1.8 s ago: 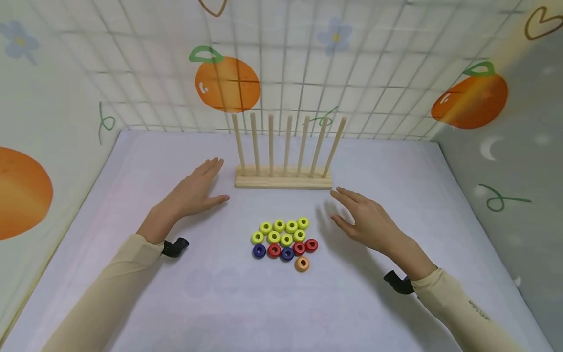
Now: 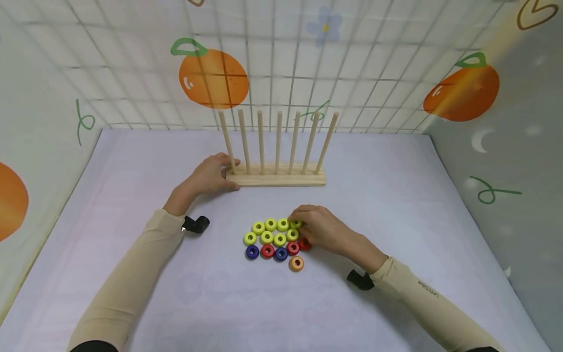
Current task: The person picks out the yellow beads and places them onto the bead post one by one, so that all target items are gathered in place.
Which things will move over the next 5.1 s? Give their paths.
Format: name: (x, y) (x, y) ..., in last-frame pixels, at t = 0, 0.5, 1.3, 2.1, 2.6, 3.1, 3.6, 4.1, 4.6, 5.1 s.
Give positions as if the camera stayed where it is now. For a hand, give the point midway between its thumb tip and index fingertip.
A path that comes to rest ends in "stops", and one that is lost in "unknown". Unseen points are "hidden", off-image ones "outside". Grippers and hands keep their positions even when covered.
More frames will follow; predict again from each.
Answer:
yellow bead: (296, 223) (296, 222) (302, 197) (308, 175) (308, 160) (306, 145) (302, 126) (297, 112) (297, 112) (286, 171)
right hand: (292, 225) (293, 222) (298, 200) (304, 176) (304, 161) (301, 145) (298, 125) (293, 111) (293, 111) (297, 120)

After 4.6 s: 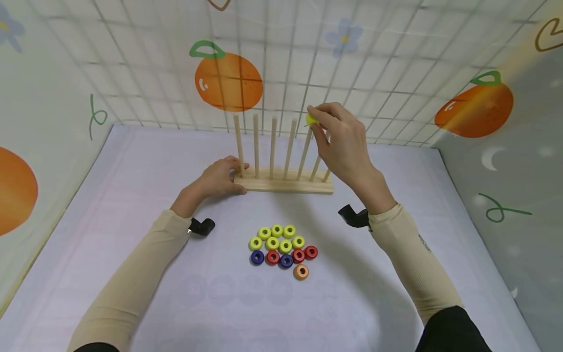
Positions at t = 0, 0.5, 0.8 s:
yellow bead: (312, 119) (298, 177) (298, 177)
right hand: (307, 118) (311, 127) (309, 159)

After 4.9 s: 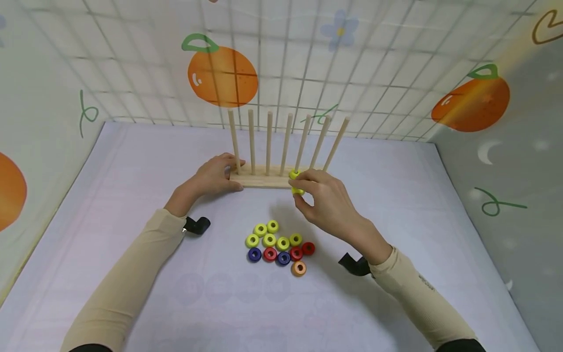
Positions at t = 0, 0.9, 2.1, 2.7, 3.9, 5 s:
yellow bead: (297, 190) (303, 168) (312, 132) (316, 115) (295, 170) (295, 170)
right hand: (290, 191) (297, 168) (305, 129) (309, 112) (304, 116) (288, 184)

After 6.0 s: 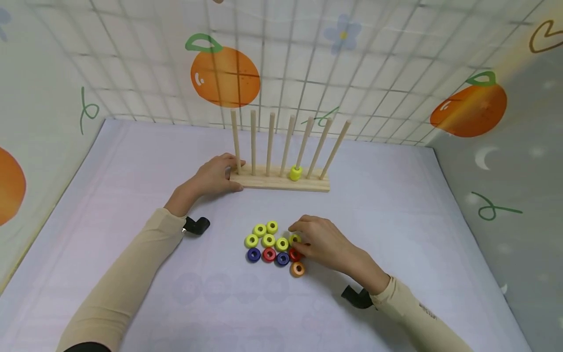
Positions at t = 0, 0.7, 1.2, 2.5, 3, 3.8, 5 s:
yellow bead: (295, 240) (295, 239) (294, 235) (298, 219) (301, 207) (305, 189) (313, 158)
right hand: (289, 238) (286, 242) (286, 238) (290, 221) (294, 207) (300, 189) (307, 156)

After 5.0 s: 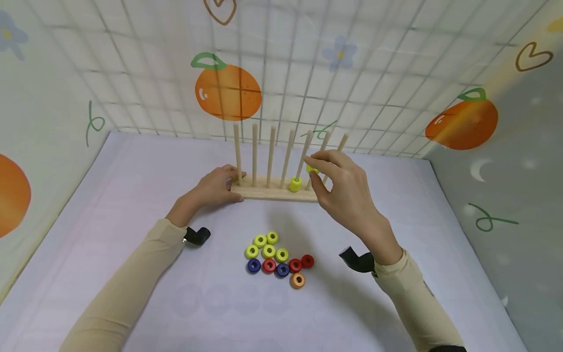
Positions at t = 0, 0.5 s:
yellow bead: (312, 169) (314, 156)
right hand: (306, 167) (308, 154)

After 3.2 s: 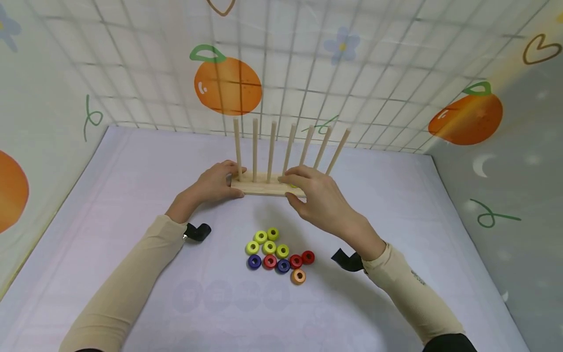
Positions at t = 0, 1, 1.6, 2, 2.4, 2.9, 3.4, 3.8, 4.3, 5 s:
yellow bead: (273, 234) (273, 234) (273, 231) (274, 230) (277, 227) (283, 215) (287, 204) (290, 198) (291, 190) (295, 176)
right hand: (280, 189) (264, 237) (265, 233) (268, 233) (271, 228) (277, 217) (279, 207) (282, 200) (283, 190) (288, 175)

